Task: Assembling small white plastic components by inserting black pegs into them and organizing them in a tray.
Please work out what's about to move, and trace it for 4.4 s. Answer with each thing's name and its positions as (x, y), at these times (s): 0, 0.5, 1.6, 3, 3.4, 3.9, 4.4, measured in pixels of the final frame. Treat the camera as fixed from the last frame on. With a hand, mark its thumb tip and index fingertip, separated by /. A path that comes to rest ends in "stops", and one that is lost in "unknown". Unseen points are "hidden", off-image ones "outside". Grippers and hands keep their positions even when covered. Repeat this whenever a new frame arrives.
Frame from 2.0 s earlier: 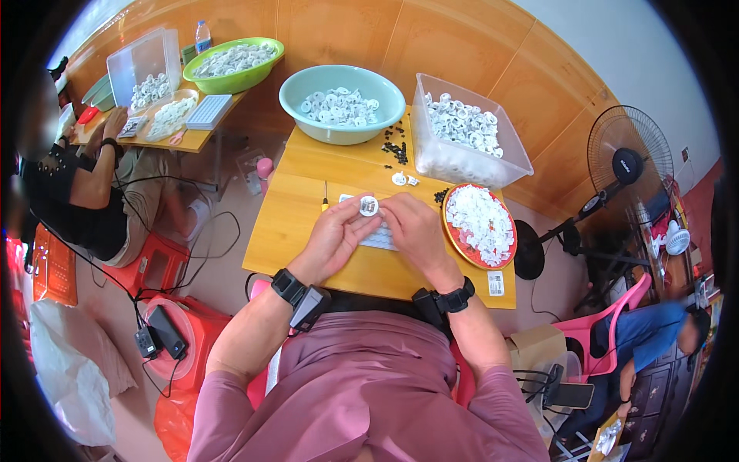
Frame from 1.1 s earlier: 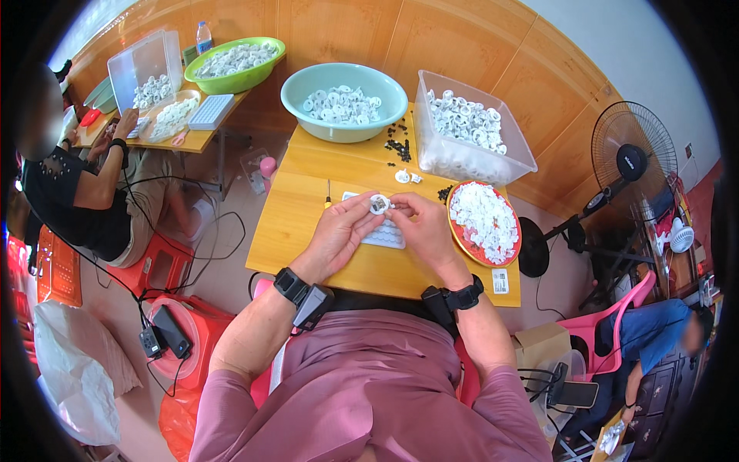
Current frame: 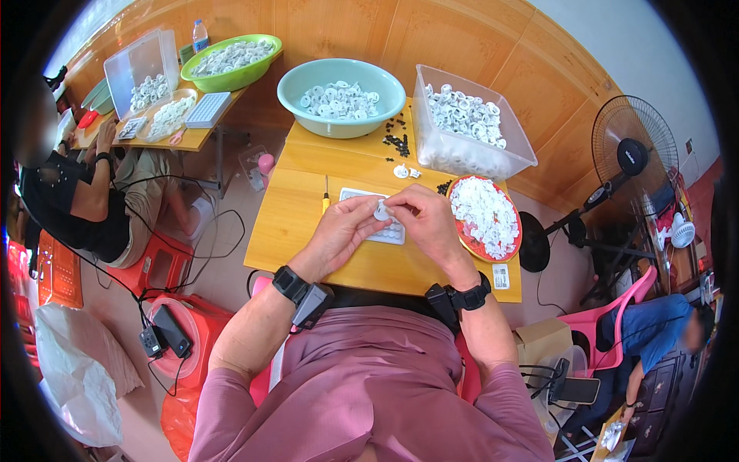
round white plastic housing: (401, 171) (401, 171) (401, 171) (401, 171) (401, 171) (401, 171) (383, 179)
left hand: (370, 200)/(383, 201) (381, 208)/(384, 201) (369, 200)/(379, 197) (369, 199)/(373, 189) (369, 198)/(379, 196) (344, 182)/(354, 184) (362, 188)/(363, 181)
right hand: (394, 208)/(391, 202) (392, 211)/(388, 205) (390, 212)/(390, 199) (383, 214)/(385, 201) (390, 192)/(389, 187) (406, 162)/(401, 157) (386, 177)/(384, 176)

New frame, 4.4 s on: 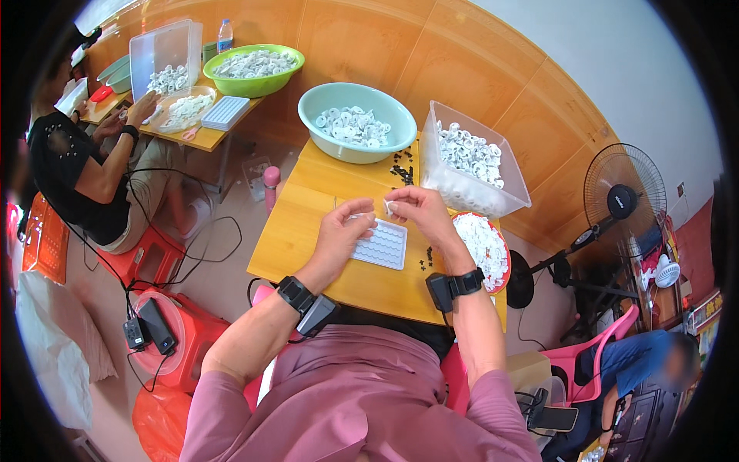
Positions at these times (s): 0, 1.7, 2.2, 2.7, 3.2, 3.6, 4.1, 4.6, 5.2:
round white plastic housing: (389, 207) (383, 220) (340, 193) (351, 196) (360, 202) (372, 212) (378, 218) (371, 210) (358, 203)
left hand: (370, 213)/(370, 206) (373, 219)/(380, 206) (329, 189)/(336, 179) (341, 194)/(348, 184) (346, 197)/(356, 190) (359, 206)/(372, 202) (366, 212)/(379, 208) (357, 205)/(369, 201) (346, 200)/(355, 194)
right hand: (392, 205)/(390, 204) (392, 224)/(383, 233) (376, 239)/(363, 221) (381, 235)/(376, 231) (381, 238)/(379, 240) (395, 221)/(393, 217) (389, 222)/(390, 222) (389, 220)/(389, 218) (373, 237)/(372, 234)

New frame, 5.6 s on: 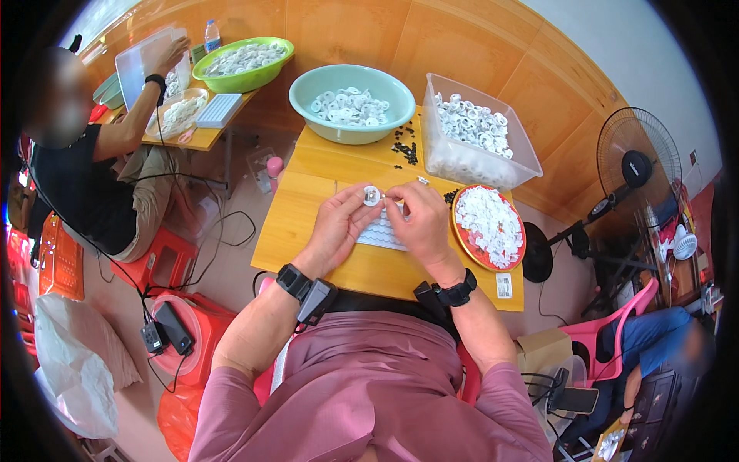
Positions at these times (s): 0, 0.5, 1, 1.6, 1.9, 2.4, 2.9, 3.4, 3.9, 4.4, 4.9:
round white plastic housing: (371, 195) (376, 199) (376, 204) (368, 207) (370, 206) (371, 203) (377, 204) (378, 206) (377, 206) (380, 206) (385, 212)
small white plastic insert: hidden hidden hidden hidden (480, 243) (472, 238) (392, 203) (399, 212) (397, 211) (396, 204) (387, 210)
left hand: (359, 190)/(372, 187) (365, 194)/(378, 190) (367, 198)/(379, 193) (372, 206)/(376, 202) (370, 202)/(375, 199) (363, 198)/(374, 194) (364, 197)/(379, 194) (364, 198)/(380, 195) (365, 197)/(381, 195) (368, 198)/(384, 197) (376, 205)/(388, 202)
right hand: (392, 201)/(393, 197) (387, 204)/(389, 203) (388, 204)/(390, 200) (474, 208)/(473, 209) (493, 244)/(487, 240) (482, 234)/(481, 234) (402, 208)/(400, 203) (399, 213)/(399, 207) (399, 215)/(401, 208) (407, 209)/(406, 202) (396, 214)/(395, 208)

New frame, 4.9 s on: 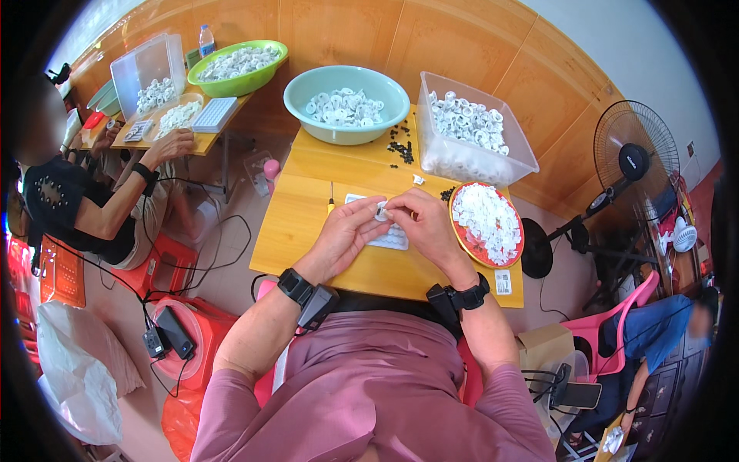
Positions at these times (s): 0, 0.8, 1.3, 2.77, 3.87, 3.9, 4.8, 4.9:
empty white blister tray: (388, 236) (388, 236) (388, 236) (388, 236) (388, 236) (388, 236) (376, 222) (374, 221)
left hand: (372, 205)/(384, 201) (379, 210)/(386, 201) (381, 210)/(382, 204) (374, 208)/(382, 201) (368, 204)/(369, 193) (367, 204)/(369, 193) (320, 180)/(325, 177) (319, 180)/(323, 177)
right hand: (392, 213)/(391, 207) (392, 212)/(392, 203) (390, 214)/(388, 207) (390, 217)/(391, 206) (383, 216)/(387, 203) (383, 216)/(387, 202) (401, 220)/(399, 199) (394, 238)/(389, 201)

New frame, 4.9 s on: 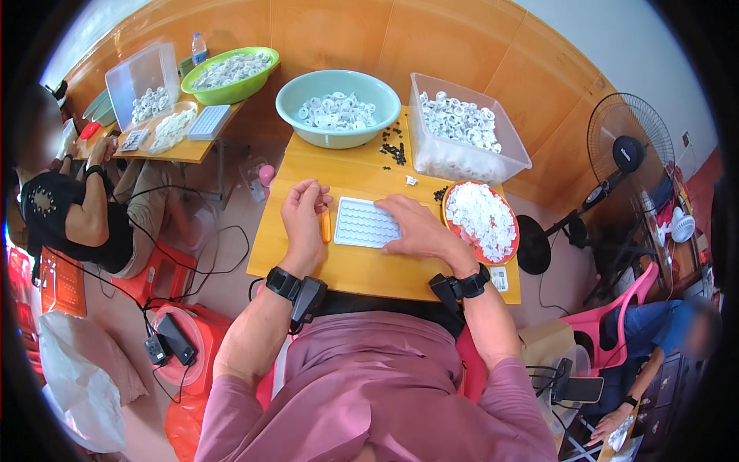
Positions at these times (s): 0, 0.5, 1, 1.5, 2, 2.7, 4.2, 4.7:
empty white blister tray: (367, 223) (367, 220) (365, 205) (415, 193) (373, 187) (566, 234) (459, 312) (458, 312)
left hand: (313, 184)/(317, 181) (314, 186)/(317, 183) (339, 200)/(333, 177) (317, 188)/(318, 181) (312, 216)/(315, 209) (298, 192)/(305, 196) (267, 175)/(255, 173) (269, 183)/(257, 178)
right hand: (388, 239)/(383, 202) (384, 242)/(376, 198) (373, 232)/(363, 203) (388, 196)/(401, 174) (371, 220)/(372, 205) (556, 237)/(570, 237) (456, 325)/(473, 318) (453, 320)/(468, 311)

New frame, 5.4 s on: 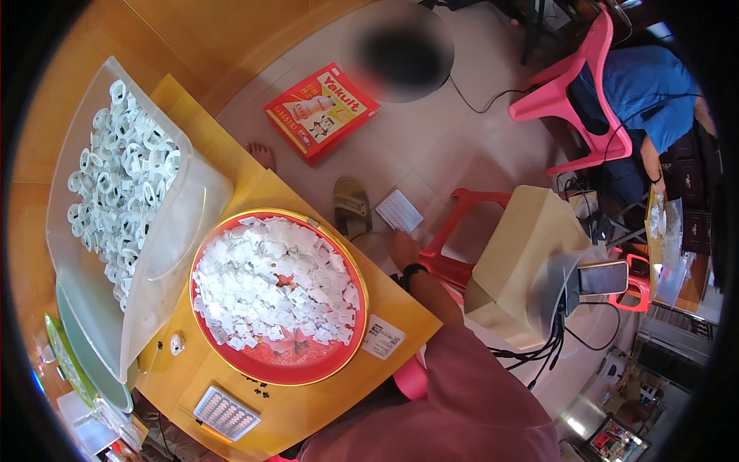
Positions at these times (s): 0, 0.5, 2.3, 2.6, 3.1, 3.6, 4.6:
round white plastic housing: (177, 344) (177, 344) (188, 322) (198, 333) (195, 338) (227, 425) (261, 429)
left hand: (193, 453)/(184, 453) (195, 455)/(183, 457) (217, 423)/(199, 419) (212, 421)/(200, 416) (215, 412)/(206, 410) (205, 426)/(194, 421) (256, 432)/(249, 422)
right hand: (392, 238)/(398, 231) (379, 234)/(385, 227) (190, 332)/(179, 311) (198, 336)/(193, 327) (197, 335)/(186, 331) (244, 430)/(213, 421) (272, 437)/(254, 433)

